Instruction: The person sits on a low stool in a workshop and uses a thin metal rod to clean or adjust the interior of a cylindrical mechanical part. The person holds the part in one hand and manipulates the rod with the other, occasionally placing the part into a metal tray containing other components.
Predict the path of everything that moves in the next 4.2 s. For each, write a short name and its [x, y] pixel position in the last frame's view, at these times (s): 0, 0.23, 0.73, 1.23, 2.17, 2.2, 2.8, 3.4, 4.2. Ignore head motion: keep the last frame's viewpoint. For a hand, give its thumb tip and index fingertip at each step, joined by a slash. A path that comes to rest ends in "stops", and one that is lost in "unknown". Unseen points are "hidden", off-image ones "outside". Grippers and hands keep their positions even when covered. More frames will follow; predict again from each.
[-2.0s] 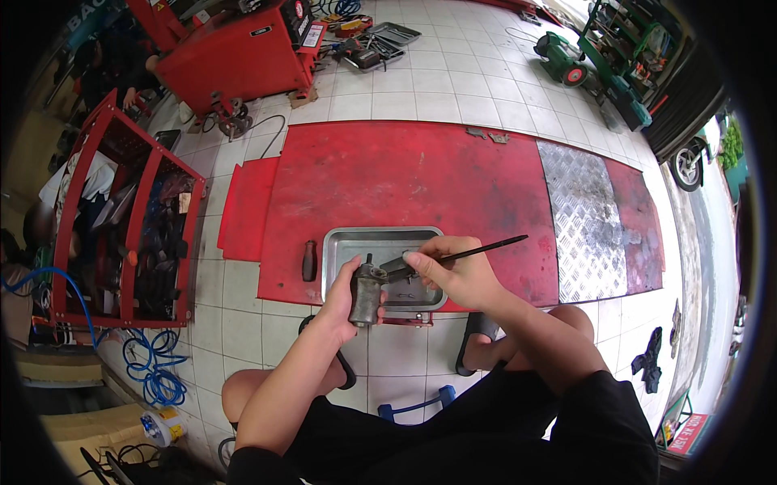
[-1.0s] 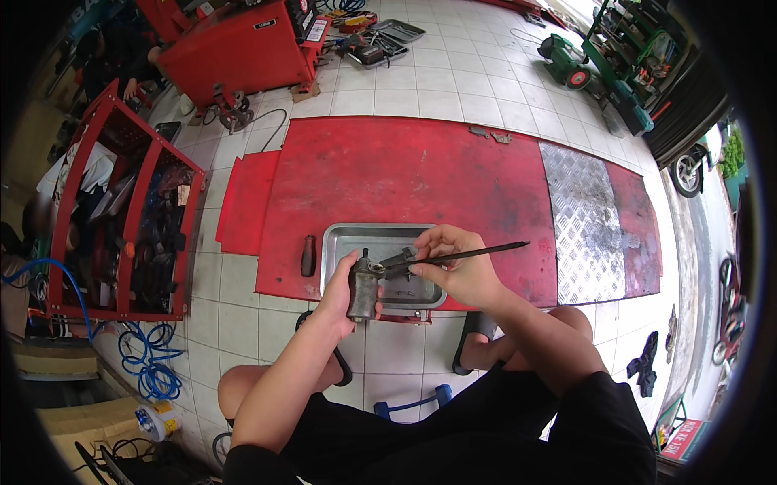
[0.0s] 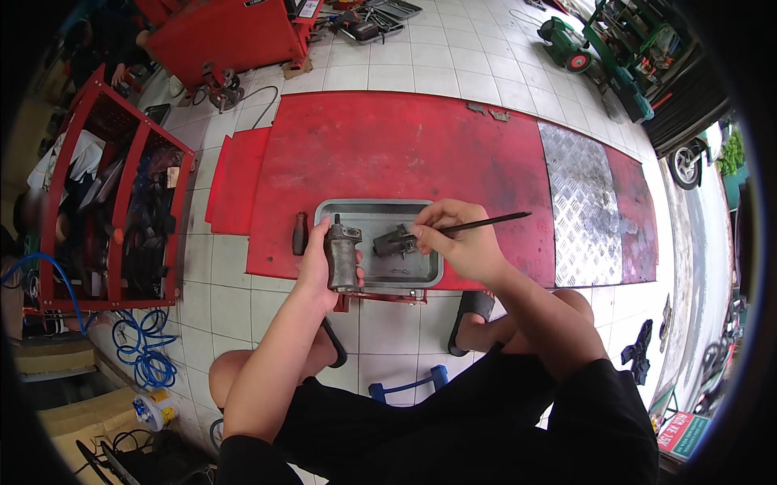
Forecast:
thin black metal rod: [461, 227] [447, 226] [428, 233] [426, 238] [428, 235] [427, 238] [509, 204] [453, 239] [440, 207]
grey cylindrical motor housing: [342, 263] [340, 261] [358, 257] [371, 264] [374, 262] [375, 262] [342, 254] [294, 241] [268, 235]
metal motor end cap: [344, 234] [341, 228] [367, 250] [380, 257] [384, 257] [385, 256] [477, 172] [426, 217] [429, 226]
motor armature with shaft: hidden hidden hidden hidden hidden hidden [348, 244] [277, 206] [244, 203]
left hand: [325, 217]/[352, 238] [320, 209]/[360, 223] [393, 276]/[366, 223] [389, 281]/[369, 213] [388, 277]/[372, 210] [386, 278]/[373, 211] [377, 265]/[332, 201] [310, 203]/[293, 186] [266, 184]/[267, 188]
right hand: [419, 231]/[418, 228] [421, 218]/[419, 219] [400, 247]/[404, 240] [389, 293]/[399, 255] [397, 292]/[400, 245] [395, 293]/[399, 244] [466, 205]/[464, 184] [429, 210]/[431, 218] [433, 241]/[450, 223]

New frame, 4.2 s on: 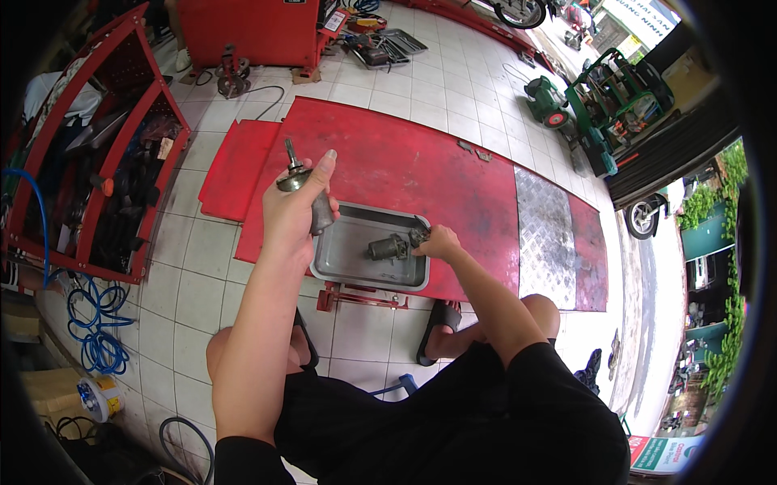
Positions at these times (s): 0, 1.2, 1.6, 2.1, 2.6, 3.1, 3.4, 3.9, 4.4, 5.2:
thin black metal rod: [425, 226] [415, 244] [442, 244] [389, 233] [347, 238] [430, 204] [446, 238] [443, 274] [435, 275] [541, 221]
grey cylindrical motor housing: [312, 206] [322, 205] [321, 201] [315, 194] [304, 195] [320, 208] [376, 229] [403, 271] [397, 274] [296, 219]
metal motor end cap: [416, 239] [406, 271] stops
motor armature with shaft: [296, 171] [309, 169] [308, 166] [296, 159] [283, 159] [314, 177] [380, 224] [405, 265] [399, 270] [548, 200]
dark cylindrical starter motor: [387, 249] [387, 249] [385, 247] [365, 250] [325, 259] [340, 252] stops
left hand: [333, 157]/[315, 165] [348, 159]/[326, 165] [346, 155]/[324, 164] [338, 145]/[321, 159] [318, 141]/[316, 159] [355, 178]/[330, 171] [402, 233]/[389, 191] [405, 273]/[424, 231] [404, 286]/[415, 240] [329, 231]/[305, 198]
right hand: [415, 255]/[431, 241] [412, 261]/[418, 257] [396, 252]/[392, 236] [381, 259]/[375, 249] [345, 267]/[336, 261] [409, 212]/[424, 223] [422, 238]/[427, 240] [423, 271]/[429, 274] [416, 265]/[426, 277] [569, 187]/[563, 219]

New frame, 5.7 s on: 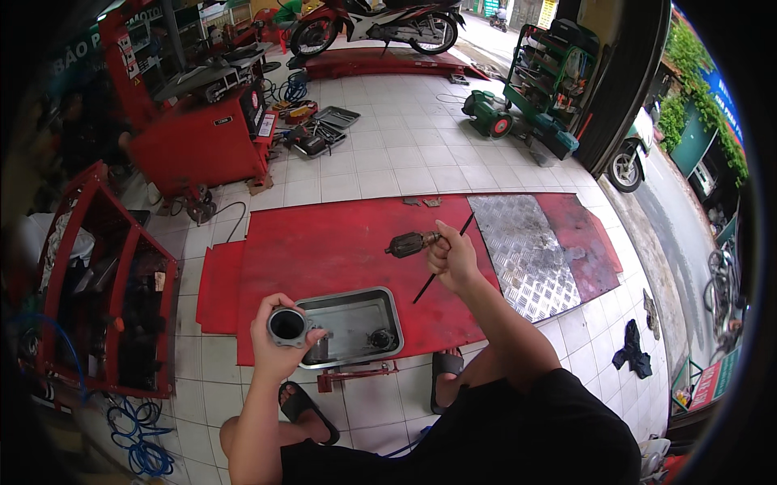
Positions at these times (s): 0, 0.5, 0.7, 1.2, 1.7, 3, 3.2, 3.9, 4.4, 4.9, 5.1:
thin black metal rod: [443, 259] [383, 275] [378, 284] [388, 291] [385, 302] [423, 270] [422, 258] [434, 255] [441, 252] stops
grey cylindrical motor housing: [287, 326] [279, 333] [276, 330] [257, 324] [263, 326] [372, 331] [371, 330] [365, 339] [368, 318] hidden hidden
motor armature with shaft: [409, 244] [378, 291] [366, 304] stops
left hand: [325, 332]/[292, 305] [318, 331]/[281, 304] [315, 332]/[282, 303] [307, 327]/[273, 300] [307, 331]/[277, 303] [366, 351]/[347, 312] [369, 347]/[358, 320] [357, 348]/[348, 325] [356, 331]/[348, 294] [362, 333]/[364, 306] [361, 331]/[364, 305]
right hand: [440, 221]/[449, 248] [380, 277]/[390, 283] [373, 286]/[381, 293] [382, 293]/[382, 302] [374, 296]/[376, 301] [409, 248]/[404, 251] [409, 243]/[400, 243] [422, 237]/[415, 238] [432, 234]/[421, 231] stops

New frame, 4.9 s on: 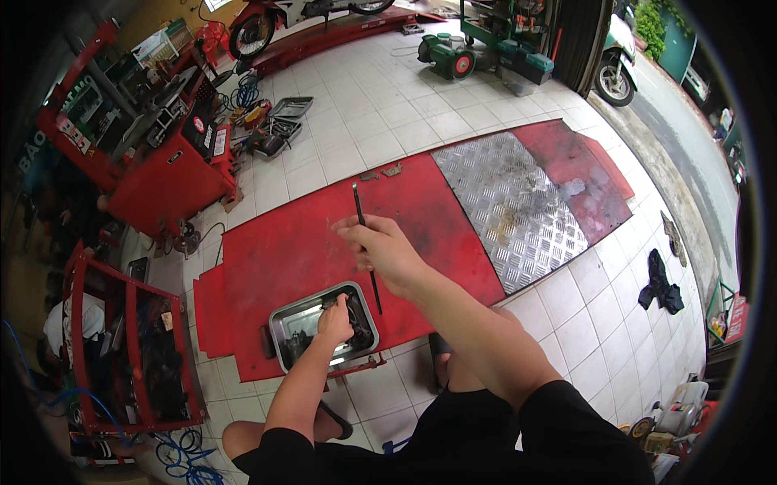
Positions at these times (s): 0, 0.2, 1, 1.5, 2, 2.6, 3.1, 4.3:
thin black metal rod: [365, 246] [370, 246] [368, 255] [365, 252] [366, 250] [363, 255] [361, 275] [295, 366]
dark cylindrical starter motor: [296, 346] [296, 346] [296, 346] [296, 346] [298, 341] [299, 341] [254, 370] [239, 368]
left hand: [347, 327]/[344, 300] [347, 325]/[345, 297] [355, 321]/[346, 298] [342, 323]/[330, 299] [311, 341]/[288, 337] [306, 332]/[293, 333] [246, 338]/[267, 335] [226, 342]/[248, 337]
right hand: [346, 232]/[338, 230] [349, 231]/[340, 230] [348, 241]/[342, 240] [347, 235]/[338, 234] [357, 212]/[345, 222] [351, 224]/[338, 235] [348, 261]/[358, 283] [313, 369]/[311, 381]

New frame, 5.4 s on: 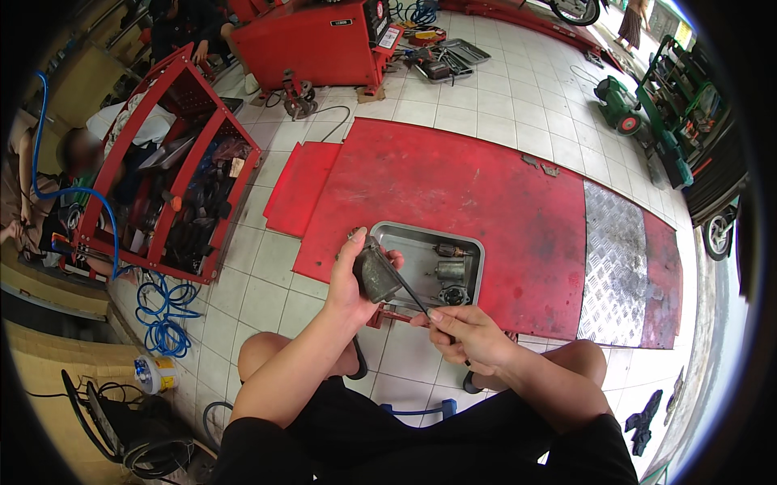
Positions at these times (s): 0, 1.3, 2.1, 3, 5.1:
thin black metal rod: [419, 304] [399, 299] [424, 322] [430, 327] [437, 324]
dark cylindrical starter motor: [376, 273] [370, 269] [366, 272] [402, 287] [400, 285]
left hand: [355, 230]/[375, 241] [353, 224]/[362, 237] [349, 228]/[361, 230] [399, 245]/[403, 258] [396, 242]/[402, 258]
right hand: [437, 311]/[415, 326] [405, 295]/[401, 319] [411, 307]/[403, 314] [435, 347]/[414, 332] [432, 334]/[417, 327]

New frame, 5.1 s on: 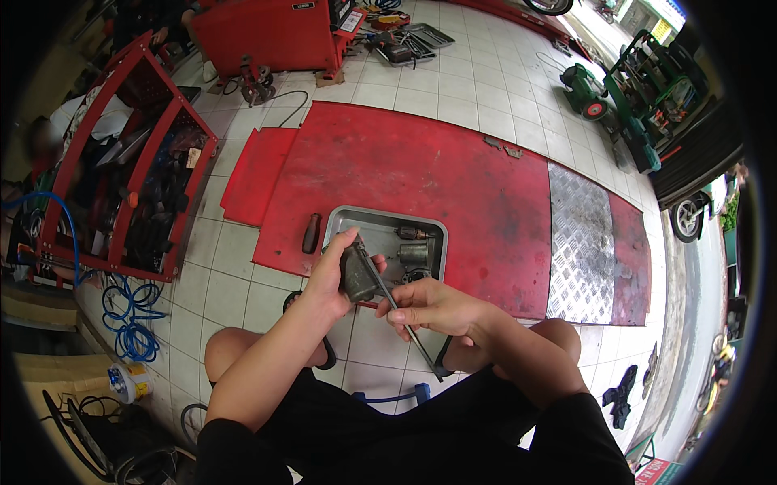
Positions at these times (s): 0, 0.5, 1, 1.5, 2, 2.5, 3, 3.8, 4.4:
thin black metal rod: [398, 310] [388, 317] [396, 315] [390, 312] [396, 307] [397, 311] [399, 306] [409, 294] [349, 257]
dark cylindrical starter motor: [357, 272] [356, 274] [357, 274] [357, 273] [355, 270] [353, 271] [343, 259] [324, 248] [321, 252]
left hand: [350, 227]/[358, 244] [353, 229]/[359, 246] [352, 229]/[360, 244] [352, 229]/[358, 243] [349, 226]/[357, 243] [350, 227]/[353, 243] [345, 222]/[344, 230] [340, 242]/[321, 233] [333, 240]/[321, 232]
right hand: [394, 321]/[378, 315] [392, 322]/[381, 321] [391, 322]/[374, 317] [394, 321]/[380, 314] [393, 314]/[375, 306] [390, 321]/[389, 304] [391, 311]/[389, 296] [398, 284]/[396, 281] [355, 266]/[354, 272]

